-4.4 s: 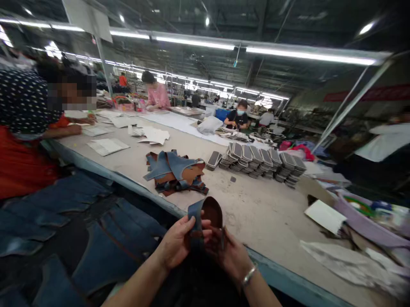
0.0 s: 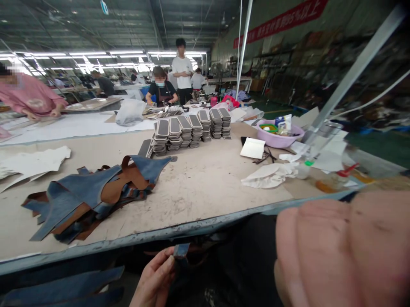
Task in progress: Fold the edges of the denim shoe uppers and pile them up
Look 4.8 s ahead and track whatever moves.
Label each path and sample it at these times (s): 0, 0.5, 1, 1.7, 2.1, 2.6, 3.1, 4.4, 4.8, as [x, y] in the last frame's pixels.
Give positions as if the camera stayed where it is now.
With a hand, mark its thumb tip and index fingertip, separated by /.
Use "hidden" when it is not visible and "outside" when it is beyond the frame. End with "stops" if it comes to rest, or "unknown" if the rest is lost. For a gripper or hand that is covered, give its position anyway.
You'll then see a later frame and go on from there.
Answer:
blue denim shoe upper with brown lining: hidden hidden [179, 254] [173, 245] [175, 245] [175, 244] [174, 250] [180, 245] [177, 249]

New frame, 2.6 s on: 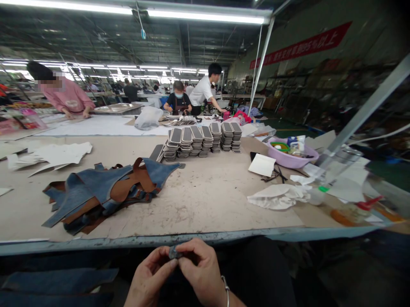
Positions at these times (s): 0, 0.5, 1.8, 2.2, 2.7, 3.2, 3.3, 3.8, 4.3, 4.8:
blue denim shoe upper with brown lining: [174, 254] [172, 261] [179, 256] [175, 261] [190, 264] [179, 270] [168, 267] [186, 249] [183, 252] [178, 259]
left hand: [177, 258]/[175, 255] [169, 254]/[173, 257] [175, 260]/[176, 265] [173, 257]/[170, 267] [180, 282]/[185, 268] [158, 250]/[165, 248] [157, 233]/[160, 233] [177, 270]/[189, 276] [174, 265]/[177, 273] [168, 263]/[170, 265]
right hand: [183, 259]/[176, 251] [180, 269]/[173, 252] [182, 260]/[176, 242] [180, 261]/[179, 266] [185, 259]/[179, 271] [204, 230]/[189, 253] [203, 243]/[184, 272] [201, 225]/[191, 225] [193, 234]/[184, 236] [189, 250]/[189, 263]

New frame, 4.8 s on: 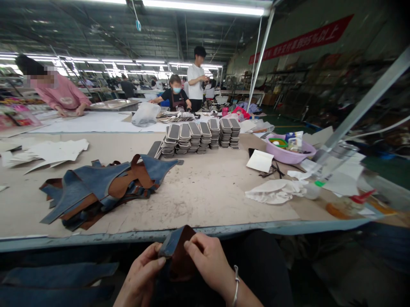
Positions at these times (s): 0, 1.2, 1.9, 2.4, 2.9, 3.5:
blue denim shoe upper with brown lining: [176, 252] [178, 253] [177, 265] [159, 270] [135, 276] [150, 245]
left hand: [166, 255]/[169, 257] [176, 255]/[176, 262] [173, 256]/[167, 273] unknown
right hand: [187, 243]/[187, 255] [181, 258]/[183, 244] [175, 259]/[179, 279] unknown

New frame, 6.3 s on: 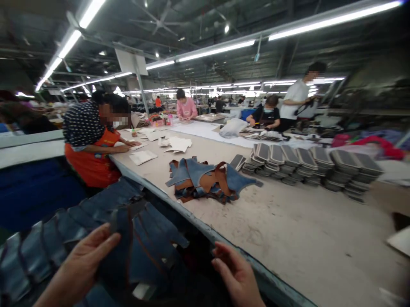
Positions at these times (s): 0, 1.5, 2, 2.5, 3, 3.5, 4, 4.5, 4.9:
blue denim shoe upper with brown lining: hidden [269, 300] [272, 298] [270, 292] [265, 292] [261, 286] [269, 303] outside [276, 281]
right hand: [220, 260]/[217, 245] [277, 300]/[269, 298] [280, 304]/[273, 301] [281, 305]/[277, 306] [271, 299]/[270, 271] [270, 298]/[270, 273] [270, 305]/outside outside [301, 280]/[277, 267]

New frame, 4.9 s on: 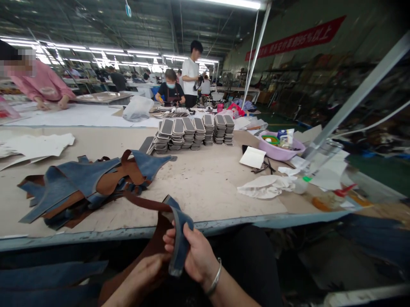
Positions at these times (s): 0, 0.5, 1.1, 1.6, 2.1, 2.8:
blue denim shoe upper with brown lining: [172, 237] [170, 235] [167, 234] [168, 245] [162, 258] [162, 259]
left hand: [162, 253]/[177, 257] [167, 260]/[175, 259] [160, 261]/[169, 256] [164, 270]/[172, 265] [162, 261]/[165, 265] [163, 263]/[161, 276]
right hand: [186, 222]/[174, 224] [182, 225]/[170, 230] [173, 240]/[175, 254] [173, 272]/[166, 274] [169, 258]/[169, 267] [166, 262]/[164, 272]

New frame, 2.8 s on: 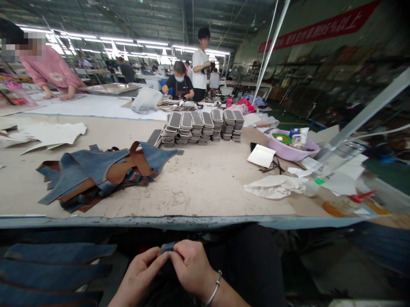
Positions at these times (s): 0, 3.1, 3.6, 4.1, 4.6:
blue denim shoe upper with brown lining: [168, 249] [152, 164] stops
blue denim shoe upper with brown lining: hidden [157, 246] [171, 255] [162, 265] [165, 255]
left hand: [170, 254]/[167, 265] [164, 273]/[166, 281] [178, 280]/[179, 280] [165, 271]/[166, 281] [165, 264]/[168, 259]
right hand: [172, 253]/[170, 262] [170, 257]/[161, 250] [179, 272]/[172, 274] [168, 270]/[166, 276] [164, 262]/[162, 273]

